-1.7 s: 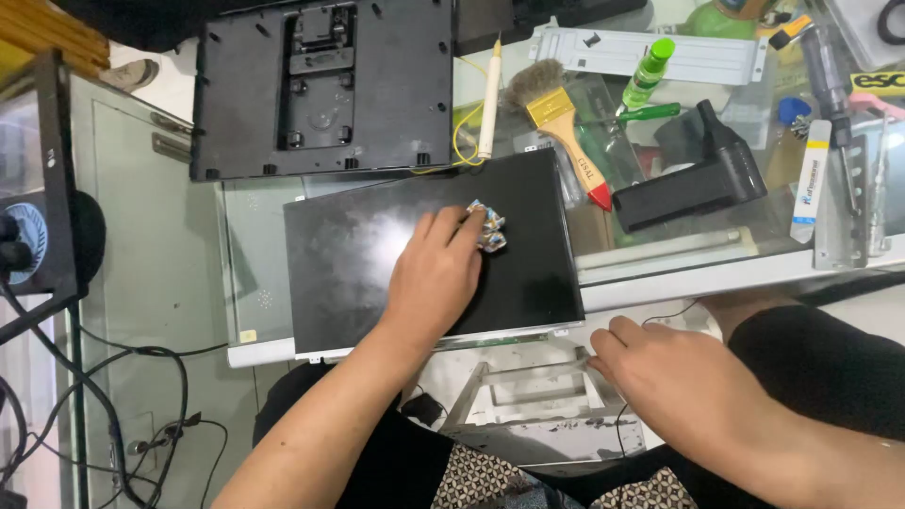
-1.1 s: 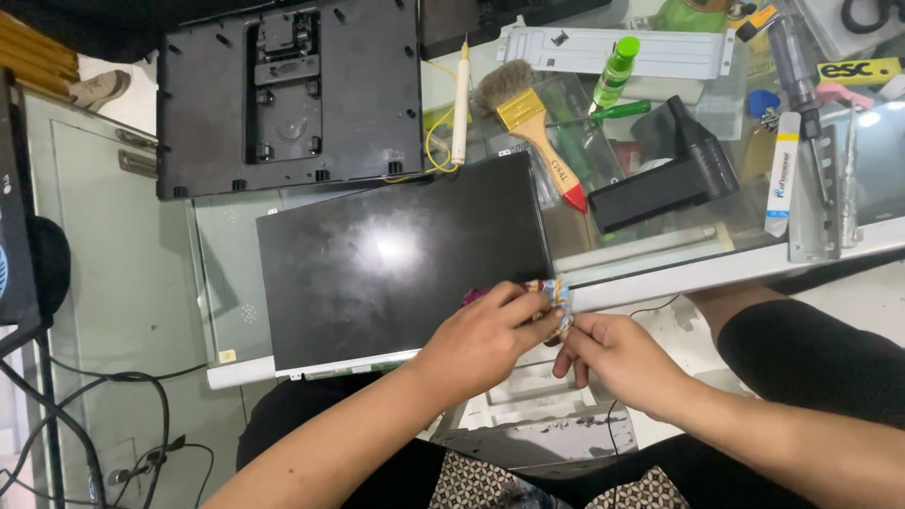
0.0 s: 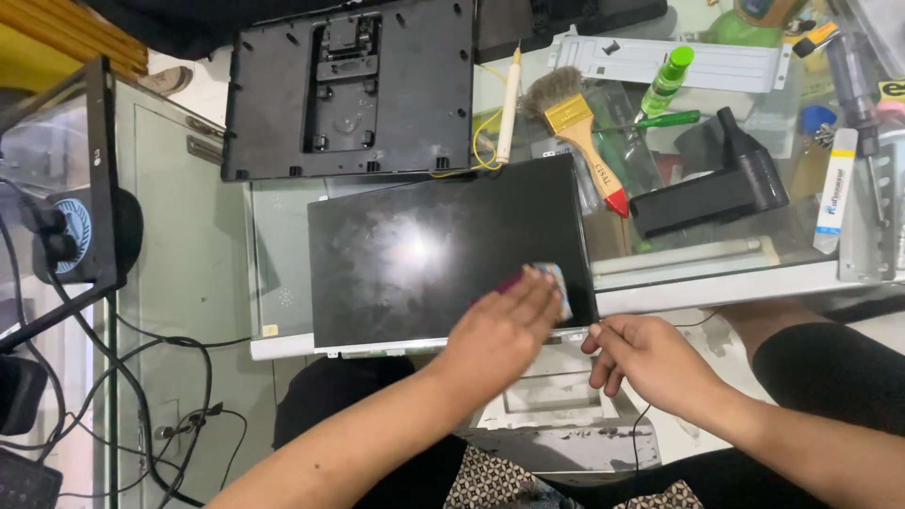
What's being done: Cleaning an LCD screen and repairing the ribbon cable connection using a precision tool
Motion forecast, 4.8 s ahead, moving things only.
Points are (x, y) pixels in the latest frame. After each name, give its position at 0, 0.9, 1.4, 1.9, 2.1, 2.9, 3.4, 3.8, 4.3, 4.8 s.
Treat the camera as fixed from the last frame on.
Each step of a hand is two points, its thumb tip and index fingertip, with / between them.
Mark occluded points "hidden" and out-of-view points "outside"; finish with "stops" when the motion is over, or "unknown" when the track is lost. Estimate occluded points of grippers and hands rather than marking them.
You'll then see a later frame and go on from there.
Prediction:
patterned maroon cloth: (544, 288) (523, 269) (519, 234) (525, 175) (555, 256) (516, 217) (493, 238) (493, 225) (476, 195) (331, 218)
left hand: (536, 328)/(557, 294) (516, 303)/(537, 278) (531, 275)/(561, 246) (537, 216)/(572, 187) (549, 297)/(588, 286) (510, 258)/(543, 226) (487, 268)/(508, 243) (493, 258)/(521, 231) (492, 220)/(508, 181) (328, 249)/(337, 202)
right hand: (593, 327)/(588, 359) (582, 347)/(572, 304) (596, 360)/(567, 318) (593, 360)/(565, 315) (582, 364)/(565, 318) (597, 344)/(572, 313) (588, 321)/(573, 270) (585, 339)/(571, 272) stops

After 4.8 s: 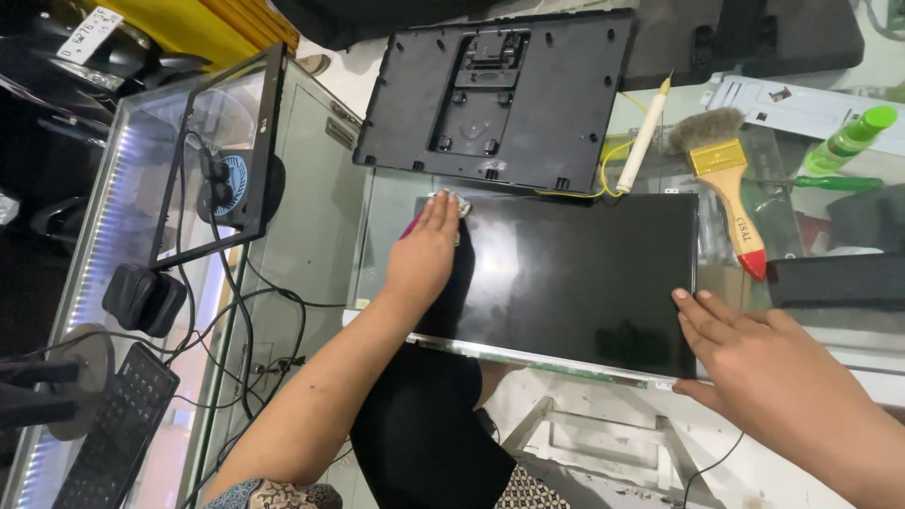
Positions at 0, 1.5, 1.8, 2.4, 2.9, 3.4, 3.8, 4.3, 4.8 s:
patterned maroon cloth: (441, 212) (453, 209) (457, 230) (436, 279) (524, 314) (463, 308) (390, 288) (332, 281) (325, 290)
small green bottle: (846, 143) (846, 143) (846, 143) (846, 143) (846, 143) (846, 143) (846, 143) (757, 202) (504, 263)
left hand: (433, 240)/(450, 198) (458, 236)/(472, 201) (444, 264)/(484, 229) (420, 308)/(457, 291) (539, 360)/(547, 316) (446, 328)/(470, 288) (377, 289)/(375, 262) (324, 291)/(313, 271) (311, 294)/(304, 277)
right hand: (685, 389)/(687, 319) (681, 384)/(687, 314) (683, 386)/(687, 317) (684, 387)/(692, 319) (688, 390)/(690, 318) (678, 381)/(676, 309) (846, 154)/(899, 111) (710, 190)/(709, 178) (483, 267)/(521, 273)

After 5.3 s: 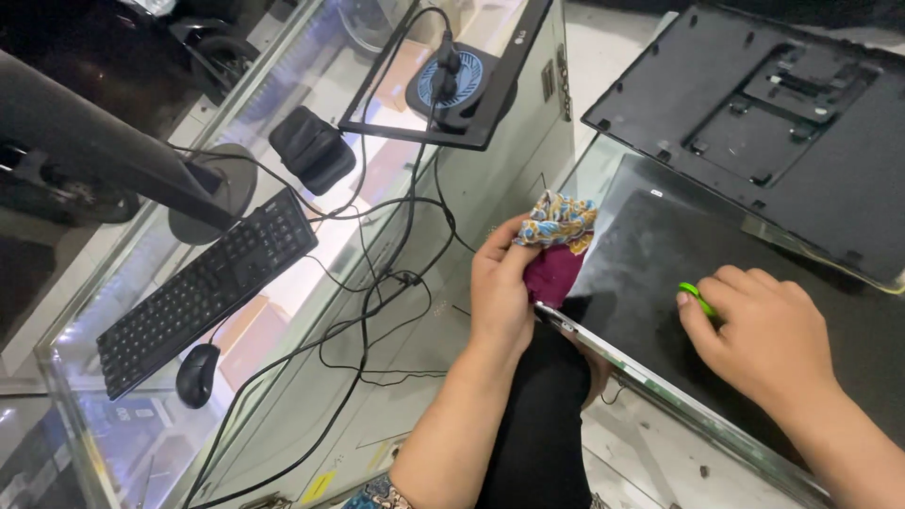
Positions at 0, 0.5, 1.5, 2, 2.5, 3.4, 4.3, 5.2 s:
patterned maroon cloth: (556, 245) (557, 244) (575, 248) (584, 250) (575, 266) (622, 245) (640, 355) (740, 404)
small green bottle: (697, 298) (675, 291) outside outside outside outside stops
right hand: (688, 300)/(714, 324) (694, 307)/(694, 292) outside outside outside (810, 500)/(849, 427) (795, 486)/(758, 438) (796, 493)/(762, 454)

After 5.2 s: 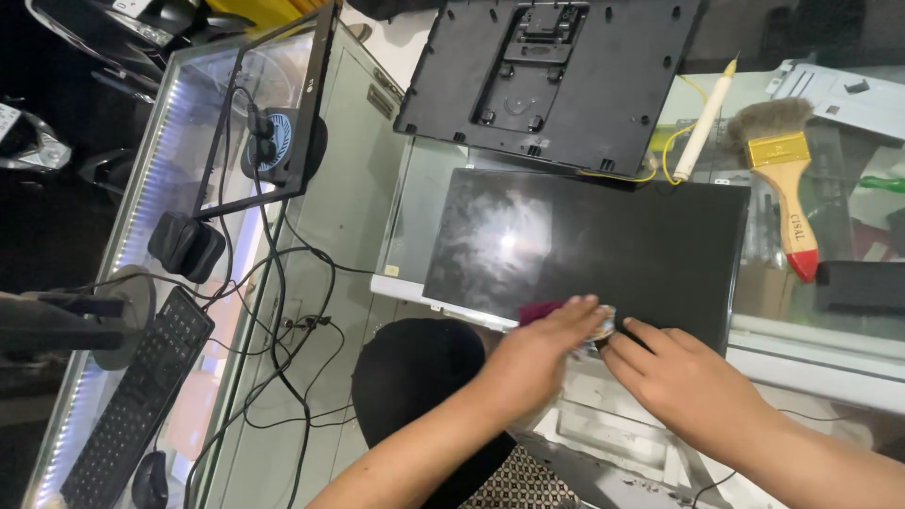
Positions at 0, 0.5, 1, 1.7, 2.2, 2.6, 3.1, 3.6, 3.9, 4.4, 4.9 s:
patterned maroon cloth: (568, 320) (504, 267) (472, 213) (473, 194) (489, 193) (609, 296) (581, 298) (514, 306) (541, 315) (591, 322) (588, 325)
left hand: (547, 357)/(606, 311) (505, 300)/(531, 245) (445, 244)/(465, 196) (449, 231)/(472, 183) (456, 233)/(492, 184) (615, 334)/(663, 318) (579, 340)/(638, 307) (530, 337)/(547, 279) (559, 356)/(582, 302) (616, 360)/(646, 327) (589, 365)/(642, 329)
right hand: (651, 373)/(612, 351) (683, 387)/(685, 299) (662, 387)/(684, 296) (660, 381)/(685, 295) (658, 382)/(682, 294) (657, 384)/(682, 297) (655, 384)/(683, 296) (664, 380)/(688, 297) stops

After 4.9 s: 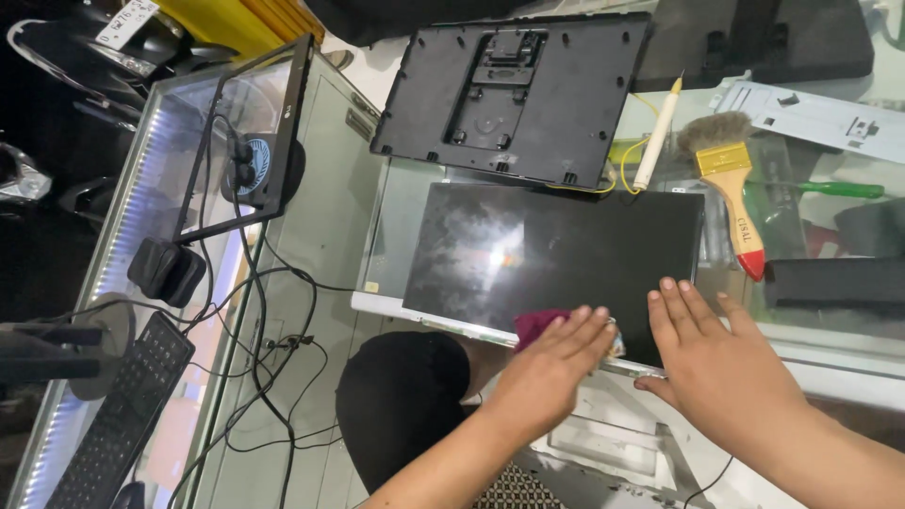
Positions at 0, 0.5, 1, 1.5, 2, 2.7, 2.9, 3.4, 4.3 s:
patterned maroon cloth: (563, 329) (443, 195) (588, 216) (521, 326) (544, 325) (645, 203) (644, 275) (648, 207) (455, 255)
left hand: (565, 368)/(613, 330) (429, 216)/(434, 189) (595, 251)/(630, 207) (517, 386)/(558, 326) (556, 376)/(587, 326) (658, 238)/(700, 201) (654, 325)/(695, 289) (669, 242)/(705, 207) (456, 292)/(484, 243)
right hand: (638, 382)/(657, 296) (636, 381)/(654, 295) (633, 380)/(652, 296) (638, 387)/(657, 289) (661, 368)/(678, 287) (648, 425)/(651, 370) (648, 428)/(653, 367) (643, 442)/(647, 368) (649, 452)/(652, 370)

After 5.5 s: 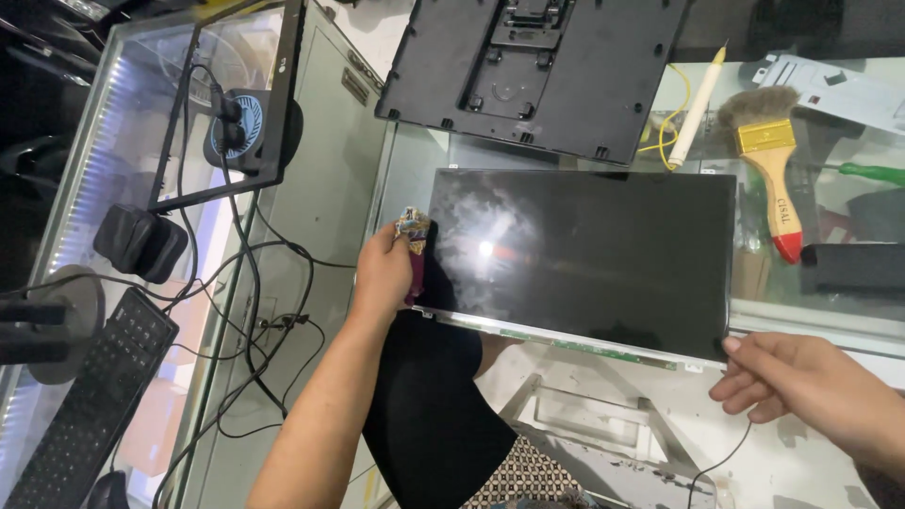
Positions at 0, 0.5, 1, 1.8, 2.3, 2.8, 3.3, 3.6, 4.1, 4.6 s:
patterned maroon cloth: (414, 246) (415, 257) (411, 256) (402, 248) (410, 262) (403, 234) (385, 238) (376, 228) (416, 226) (430, 239)
LCD screen panel: (577, 262) (588, 265) (599, 254) (587, 224) (586, 258) (585, 250) (612, 262) (630, 199) (613, 233) (583, 262)
left hand: (401, 237)/(418, 229) (399, 246)/(410, 251) (407, 243)/(422, 236) (396, 236)/(409, 219) (408, 245)/(424, 237) (397, 229)/(411, 221) (372, 238)/(385, 226) (378, 189)/(384, 204) (413, 195)/(415, 204) (407, 209)/(425, 231)
right hand: (726, 336)/(721, 378) (731, 358)/(694, 331) (733, 348)/(709, 331) (751, 317)/(739, 327) (769, 310)/(774, 306) (766, 317)/(768, 272) (822, 374)/(835, 265) (881, 203)/(890, 209) (803, 207)/(817, 190) (731, 235)/(771, 196)

